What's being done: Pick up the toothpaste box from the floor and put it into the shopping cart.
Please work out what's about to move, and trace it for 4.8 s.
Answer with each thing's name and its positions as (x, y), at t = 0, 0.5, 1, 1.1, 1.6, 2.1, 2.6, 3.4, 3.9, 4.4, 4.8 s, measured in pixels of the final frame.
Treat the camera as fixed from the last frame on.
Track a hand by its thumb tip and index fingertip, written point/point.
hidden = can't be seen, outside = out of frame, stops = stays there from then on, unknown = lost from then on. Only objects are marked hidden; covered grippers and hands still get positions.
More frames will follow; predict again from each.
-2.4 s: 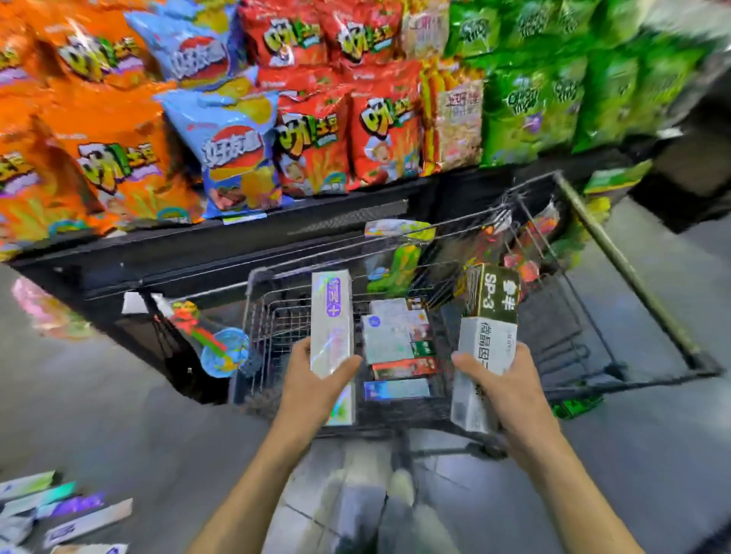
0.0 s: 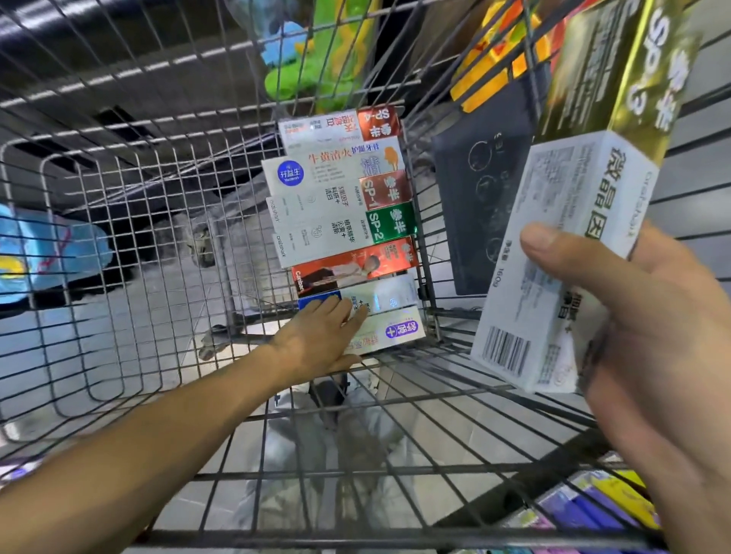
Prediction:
gold and white SP-3 toothpaste box: hidden hidden (516, 220) (484, 220) (194, 192) (135, 184) (114, 162) (156, 157) stops

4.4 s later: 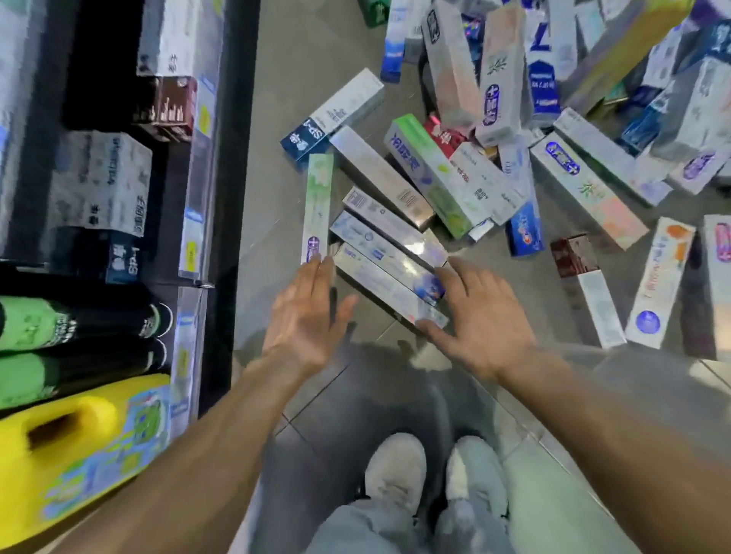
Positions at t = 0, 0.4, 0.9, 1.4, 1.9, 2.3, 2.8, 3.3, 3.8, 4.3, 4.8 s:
pale green tea toothpaste box with purple logo: (318, 209) (318, 209) (309, 270) (311, 324) (329, 306) (364, 252) hidden hidden hidden hidden hidden
white and green leaf-print toothpaste box: (388, 288) (388, 288) (363, 288) (372, 301) (380, 318) (419, 254) hidden hidden hidden hidden hidden
left hand: (353, 290)/(325, 251) (329, 259)/(302, 232) (313, 298)/(304, 302) (331, 336)/(320, 334) (352, 327)/(335, 324) (394, 289)/(369, 274) unknown
right hand: (417, 317)/(438, 264) (377, 314)/(390, 267) (391, 318)/(399, 280) (393, 323)/(412, 303) (382, 324)/(387, 318) (424, 275)/(420, 263) unknown

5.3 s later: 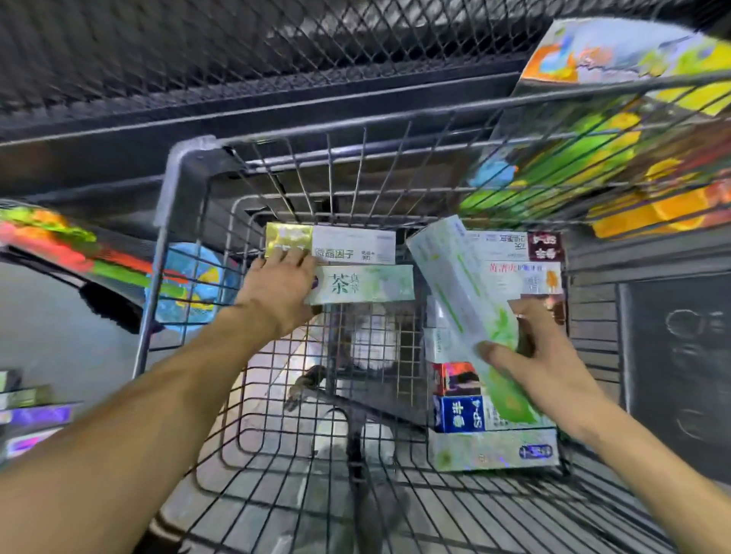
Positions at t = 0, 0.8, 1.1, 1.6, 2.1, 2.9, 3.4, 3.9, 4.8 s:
pale green tea toothpaste box with purple logo: (348, 284) (340, 274) (333, 275) stops
white and green leaf-print toothpaste box: (474, 320) (462, 339) (446, 339) (318, 337) (317, 310) (288, 350) stops
left hand: (315, 310)/(314, 257) (307, 288)/(301, 247) (296, 288)/(295, 238) (218, 314)/(172, 240) (221, 312)/(174, 237) outside outside outside outside
right hand: (480, 349)/(493, 322) (465, 368)/(476, 343) (450, 376)/(463, 342) (356, 371)/(352, 312) (348, 333)/(347, 282) outside/(59, 304) outside outside outside

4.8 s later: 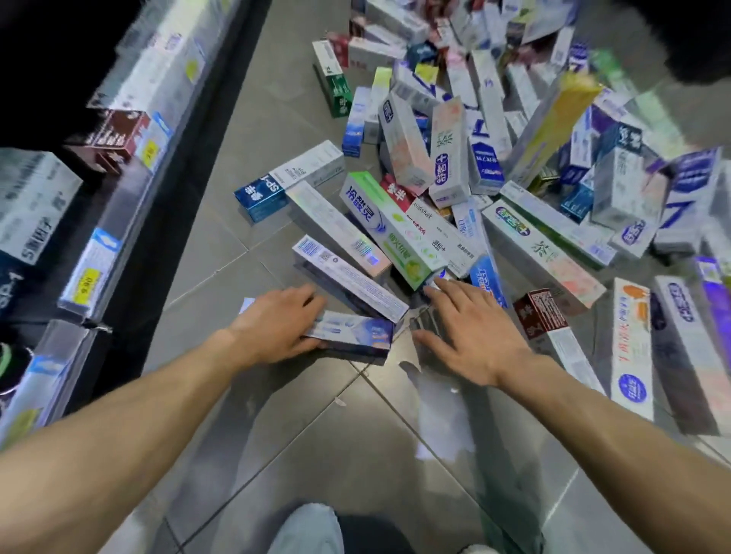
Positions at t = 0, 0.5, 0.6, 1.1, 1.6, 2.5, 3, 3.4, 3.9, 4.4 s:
light blue Crest toothpaste box: (326, 328) (246, 313) (243, 322) (269, 300) (320, 75) hidden hidden hidden hidden hidden
dark blue and silver Crest 7 toothpaste box: (349, 280) (334, 277) (333, 276) (334, 287) outside hidden hidden hidden hidden hidden
left hand: (329, 341)/(314, 315) (252, 293)/(235, 312) (246, 301)/(234, 321) (270, 276)/(269, 302) (352, 89)/(316, 127) unknown
right hand: (418, 326)/(428, 285) (357, 311)/(375, 284) (354, 314)/(378, 287) (334, 331)/(348, 313) (482, 187)/(471, 125) unknown

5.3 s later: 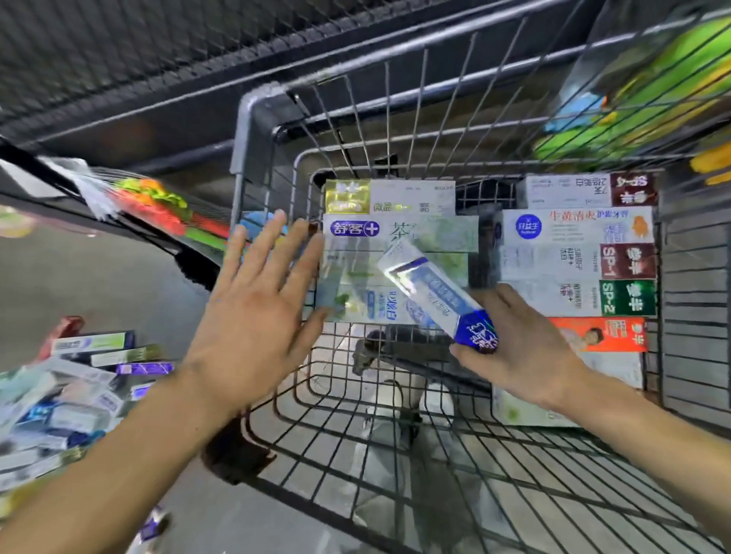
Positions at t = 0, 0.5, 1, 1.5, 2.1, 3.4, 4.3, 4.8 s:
dark blue and silver Crest 7 toothpaste box: (437, 297) (364, 348) (364, 343) (372, 343) (387, 345) stops
left hand: (324, 305)/(309, 232) (303, 287)/(264, 222) (302, 287)/(264, 226) (304, 293)/(263, 231) (263, 278)/(211, 212) outside (181, 460)/(163, 445) (169, 464)/(161, 459)
right hand: (451, 348)/(462, 295) (402, 375)/(394, 334) (414, 366)/(406, 336) (395, 363)/(389, 301) (330, 298)/(340, 228) (80, 518)/(75, 480) (173, 435)/(168, 407) (173, 429)/(172, 410)

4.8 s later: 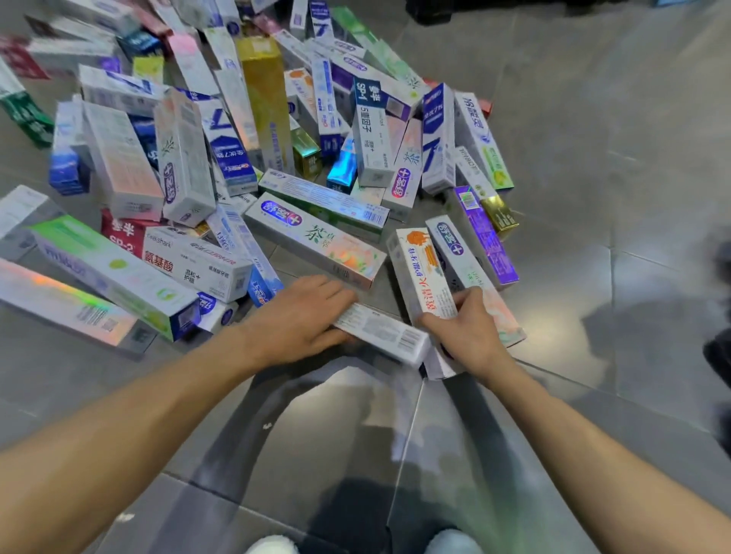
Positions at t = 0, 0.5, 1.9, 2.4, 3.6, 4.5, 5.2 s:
white and maroon SP-4 toothpaste box: (371, 329) (392, 276) hidden hidden hidden hidden hidden
white and orange toothpaste box with blue circle: (426, 295) (490, 276) hidden hidden hidden hidden hidden
left hand: (358, 335)/(352, 307) (388, 292)/(361, 289) unknown
right hand: (416, 316)/(450, 304) (459, 304)/(473, 276) unknown

